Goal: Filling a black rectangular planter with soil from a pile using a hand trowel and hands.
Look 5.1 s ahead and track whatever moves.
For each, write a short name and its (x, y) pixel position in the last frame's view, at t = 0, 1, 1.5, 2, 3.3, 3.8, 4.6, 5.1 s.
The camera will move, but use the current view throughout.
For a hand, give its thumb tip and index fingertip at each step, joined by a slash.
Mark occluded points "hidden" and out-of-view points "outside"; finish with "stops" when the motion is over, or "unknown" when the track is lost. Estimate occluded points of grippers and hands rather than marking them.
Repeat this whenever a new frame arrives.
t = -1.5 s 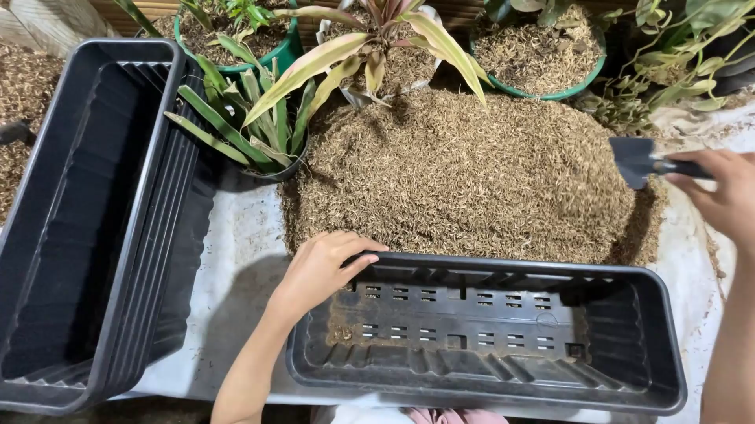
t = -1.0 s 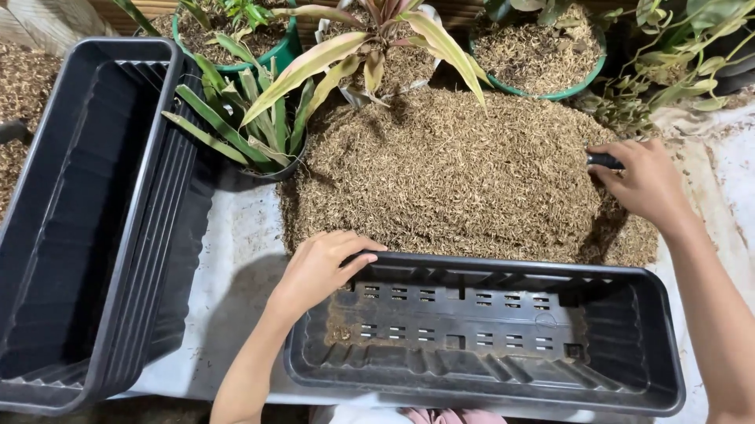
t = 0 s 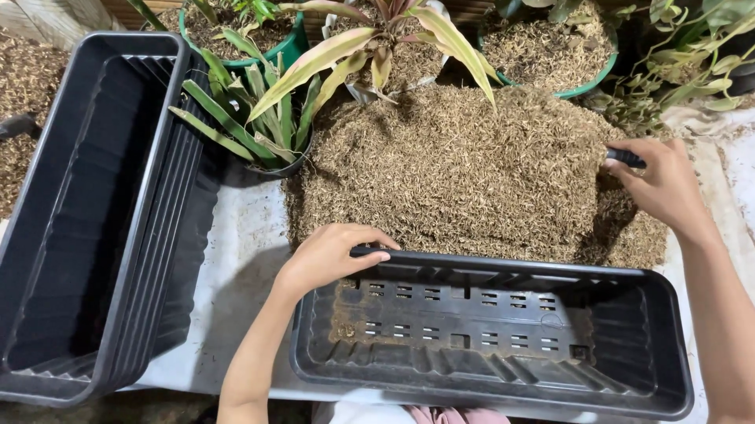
black hand trowel: (609, 153) (599, 147) (547, 196) (439, 292) (401, 315) (528, 271) (680, 218) (681, 188)
left hand: (381, 258)/(391, 248) (381, 255)/(387, 249) (373, 246)/(381, 238) (363, 236)/(370, 233) (367, 240)/(369, 237) (372, 261)/(376, 252) (368, 257)/(373, 249) (366, 258)/(379, 249)
right hand: (609, 162)/(610, 147) (615, 163)/(623, 142) (567, 217)/(566, 190) (470, 302)/(461, 276) (435, 321)/(432, 291) unknown

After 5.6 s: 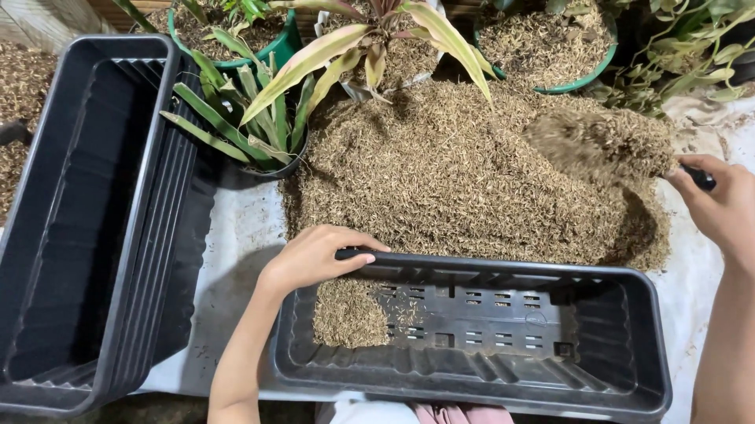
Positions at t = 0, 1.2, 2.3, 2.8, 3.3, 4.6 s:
black hand trowel: (661, 160) (574, 191) (443, 324) (481, 309) (669, 317) (732, 290)
black rectangular planter: (472, 334) (469, 334) (468, 336) (468, 336) (470, 333) (481, 307)
left hand: (364, 259)/(381, 248) (363, 258)/(378, 249) (361, 259)/(371, 252) (363, 255)/(373, 250) (297, 287)/(294, 275) (378, 241)/(393, 226)
right hand: (674, 173)/(682, 157) (593, 204)/(598, 179) (476, 328)/(480, 318) (520, 330)/(524, 295) (657, 354)/(677, 361) outside

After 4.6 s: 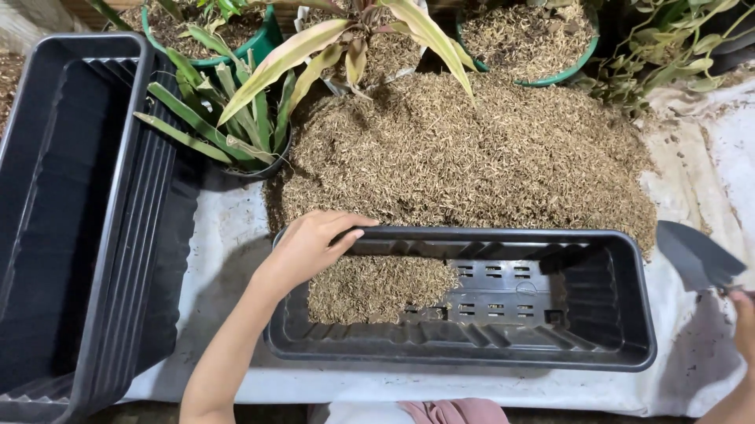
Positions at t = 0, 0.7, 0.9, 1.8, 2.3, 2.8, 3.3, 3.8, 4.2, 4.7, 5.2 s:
black hand trowel: (708, 269) (665, 214) (660, 200) (636, 155) (603, 161) (518, 277) (467, 316) (464, 311) (580, 234) (676, 170) (634, 192)
right hand: (737, 288)/(733, 294) (658, 208)/(670, 209) (669, 199)/(679, 199) (651, 157)/(657, 153) (623, 167)/(628, 157) (546, 286)/(543, 265) (499, 313)/(508, 309) (495, 308)/(507, 309) unknown

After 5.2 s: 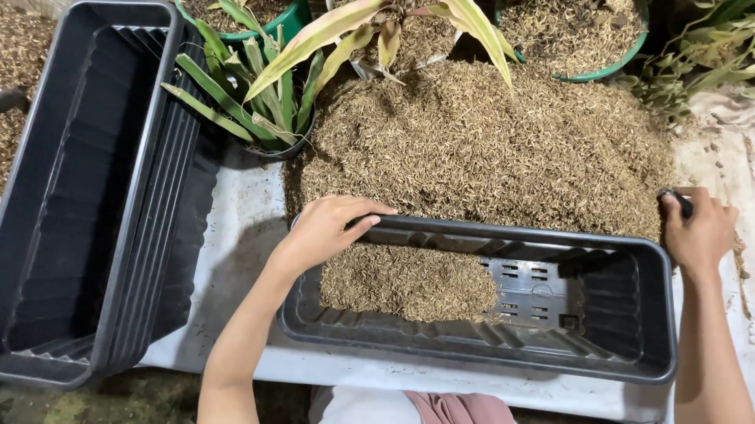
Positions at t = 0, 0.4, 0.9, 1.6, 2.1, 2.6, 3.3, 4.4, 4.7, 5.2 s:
black hand trowel: (670, 198) (677, 196) (692, 193) (698, 178) (693, 155) (652, 179) (553, 295) (696, 280) (727, 277) (672, 231)
right hand: (670, 192)/(681, 195) (674, 194)/(684, 195) (698, 193)/(707, 191) (722, 179)/(730, 172) (717, 158)/(728, 148) (677, 189)/(691, 178) (584, 308)/(593, 288) unknown

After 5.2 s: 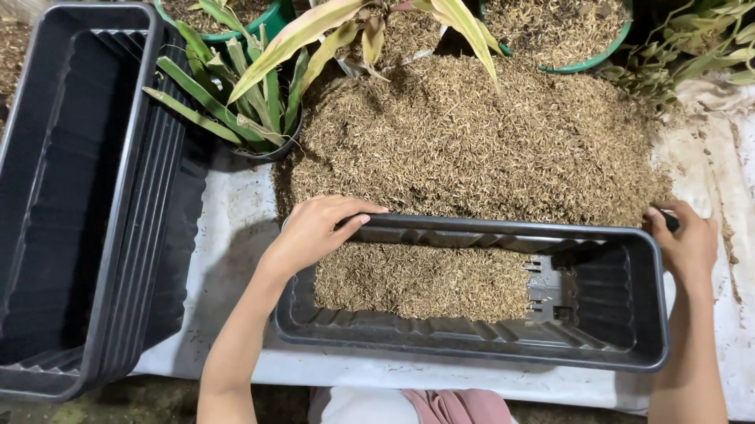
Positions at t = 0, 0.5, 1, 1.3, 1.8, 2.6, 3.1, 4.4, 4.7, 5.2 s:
black hand trowel: (661, 217) (672, 208) (682, 204) (681, 190) (687, 161) (632, 250) (587, 275) (728, 210) (652, 201) (655, 194)
right hand: (650, 211)/(660, 209) (679, 208)/(684, 201) (688, 202)/(693, 196) (700, 191)/(704, 183) (708, 167)/(714, 158) (658, 260)/(658, 246) (633, 294)/(637, 267) (749, 242)/(743, 236) (656, 204)/(668, 205) (647, 187)/(651, 186)

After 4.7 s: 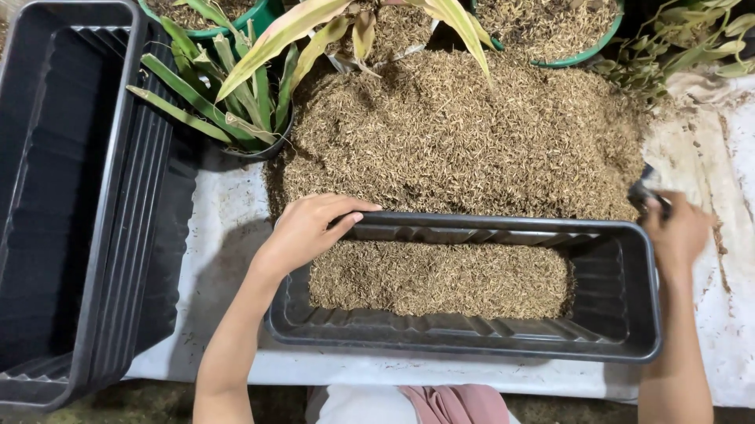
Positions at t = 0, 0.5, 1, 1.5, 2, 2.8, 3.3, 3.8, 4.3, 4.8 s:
black hand trowel: (644, 193) (647, 187) (665, 181) (677, 172) (673, 150) (664, 134) (496, 241) (389, 282) (379, 281) (376, 266)
left hand: (354, 219)/(373, 205) (355, 218)/(373, 206) (355, 218)/(373, 205) (356, 217)/(374, 203) (356, 216)/(374, 204) (355, 216)/(373, 204) (350, 207)/(365, 195) stops
right hand: (647, 196)/(659, 197) (639, 180)/(642, 178) (671, 184)/(680, 172) (686, 175)/(692, 166) (689, 156)/(692, 145) (687, 144)/(693, 131) (531, 249)/(518, 228) (419, 272)/(423, 264) (407, 282)/(415, 272) (411, 272)/(417, 264)

